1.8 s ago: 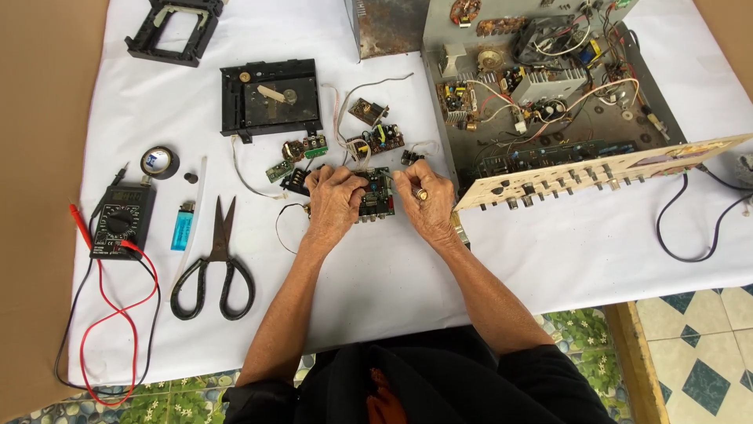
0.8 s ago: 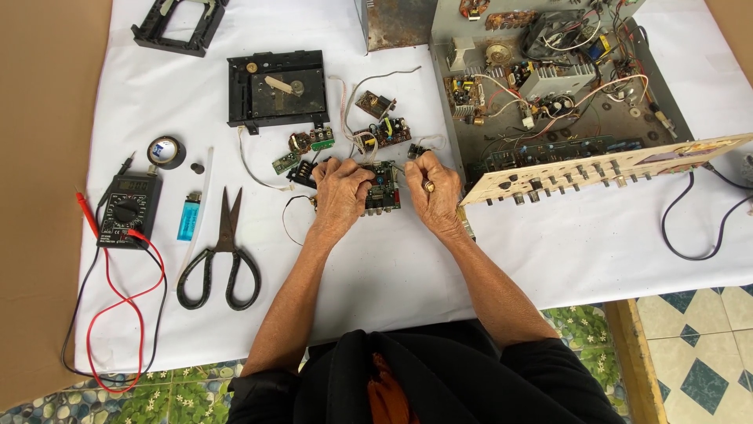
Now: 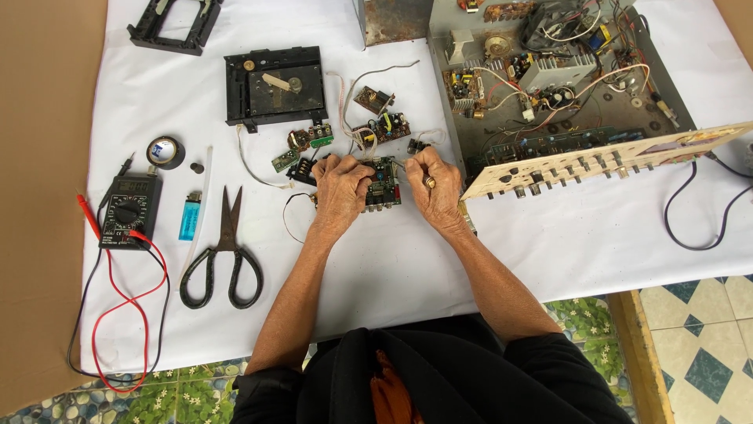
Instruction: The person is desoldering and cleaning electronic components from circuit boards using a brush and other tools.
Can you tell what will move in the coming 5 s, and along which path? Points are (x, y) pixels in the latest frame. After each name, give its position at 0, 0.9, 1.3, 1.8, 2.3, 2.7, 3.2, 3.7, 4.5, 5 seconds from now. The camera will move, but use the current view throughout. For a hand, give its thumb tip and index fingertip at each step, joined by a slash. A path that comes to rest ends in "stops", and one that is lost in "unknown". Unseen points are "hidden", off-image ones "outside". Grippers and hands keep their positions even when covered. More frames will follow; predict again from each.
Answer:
clear tester screwdriver with brass cap: (421, 178) (422, 179) (421, 178) (421, 179) (420, 179) (421, 176) (413, 156) (412, 147) stops
right hand: (412, 160)/(413, 173) (411, 160)/(413, 174) (410, 162)/(414, 175) (411, 161)/(414, 175) (410, 161)/(413, 175) (412, 158)/(413, 171) (397, 155)/(400, 153) (394, 149)/(395, 147) (393, 154)/(395, 152) (400, 153)/(402, 151)

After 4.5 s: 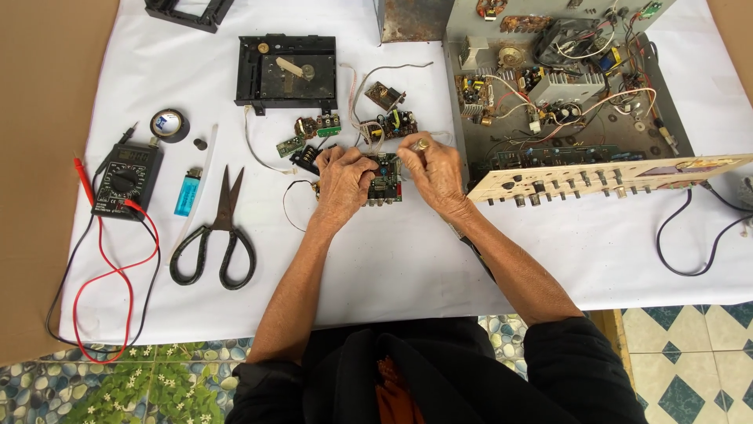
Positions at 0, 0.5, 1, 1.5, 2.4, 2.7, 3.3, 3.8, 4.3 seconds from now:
clear tester screwdriver with brass cap: (416, 147) (422, 147) (417, 153) (422, 159) (426, 149) (421, 149) (418, 151) (419, 149) (398, 162)
right hand: (400, 149)/(402, 148) (407, 149)/(409, 148) (401, 154)/(405, 151) (408, 152)/(408, 154) (412, 146)/(421, 145) (409, 145)/(416, 144) (405, 146)/(413, 146) (406, 145)/(413, 146) (387, 160)/(397, 158)

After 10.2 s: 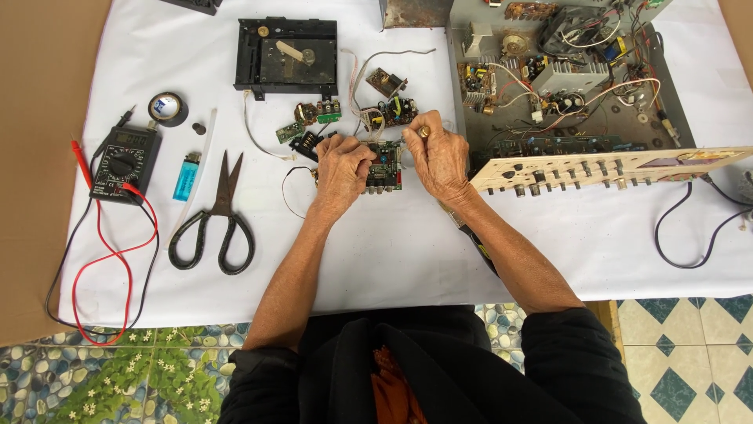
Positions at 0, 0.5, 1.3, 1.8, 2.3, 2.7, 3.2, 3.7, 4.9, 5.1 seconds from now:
clear tester screwdriver with brass cap: (419, 135) (416, 139) (416, 132) (416, 131) (414, 137) (413, 138) (413, 139) (414, 139) (421, 153) (420, 156)
left hand: (368, 162)/(371, 161) (367, 163)/(372, 162) (366, 162)/(371, 160) (367, 162)/(372, 160) (368, 161)/(371, 161) (369, 162)/(370, 158) (367, 163)/(369, 161) (373, 172)/(373, 160) (387, 190)/(375, 167) (386, 190)/(375, 168)
right hand: (406, 130)/(416, 132) (403, 134)/(411, 135) (404, 127)/(413, 130) (404, 126)/(413, 127) (400, 133)/(409, 135) (400, 133)/(408, 135) (399, 135)/(408, 137) (401, 134)/(409, 136) (409, 147)/(416, 149) (407, 150)/(412, 151)

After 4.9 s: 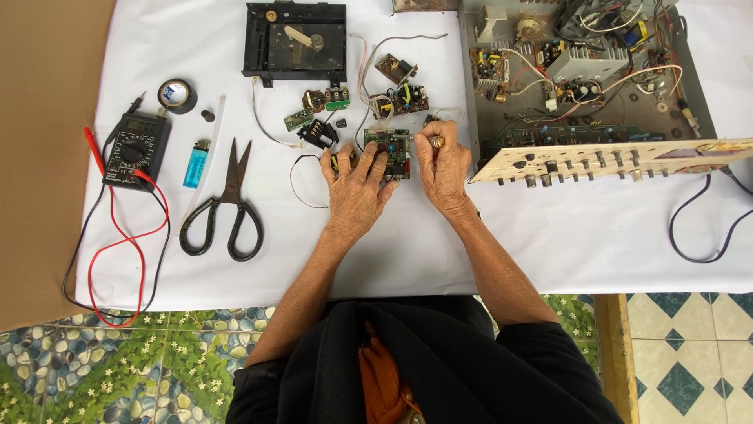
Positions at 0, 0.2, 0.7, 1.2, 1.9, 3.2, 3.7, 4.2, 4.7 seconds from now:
left hand: (395, 179)/(383, 155) (394, 179)/(383, 156) (395, 179)/(387, 152) (396, 178)/(388, 153) (394, 177)/(385, 158) (375, 150)/(377, 146) (375, 145)/(378, 146) (379, 139)/(375, 146) (374, 148)/(378, 145)

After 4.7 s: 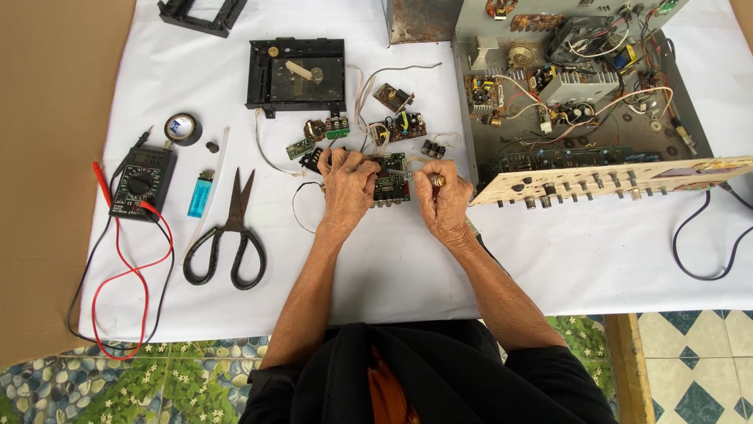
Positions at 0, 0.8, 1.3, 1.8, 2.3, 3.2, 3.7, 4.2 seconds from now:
clear tester screwdriver with brass cap: (429, 180) (426, 210) (427, 211) (427, 218) stops
large black scissors: (233, 225) (233, 225) (233, 225) (234, 227) (238, 232) (321, 242) (257, 241) (250, 227)
left hand: (373, 175)/(376, 172) (321, 190)/(324, 185) (240, 259)/(218, 247) (252, 259)/(225, 244) (242, 262)/(235, 262) (334, 272)/(328, 265) (266, 263)/(260, 268) (256, 257)/(250, 260)
right hand: (419, 172)/(424, 174) (424, 227)/(424, 216) (420, 243)/(422, 219) (434, 247)/(431, 239) (436, 252)/(429, 253) (332, 269)/(322, 247) (273, 263)/(259, 269) (295, 280)/(285, 275)

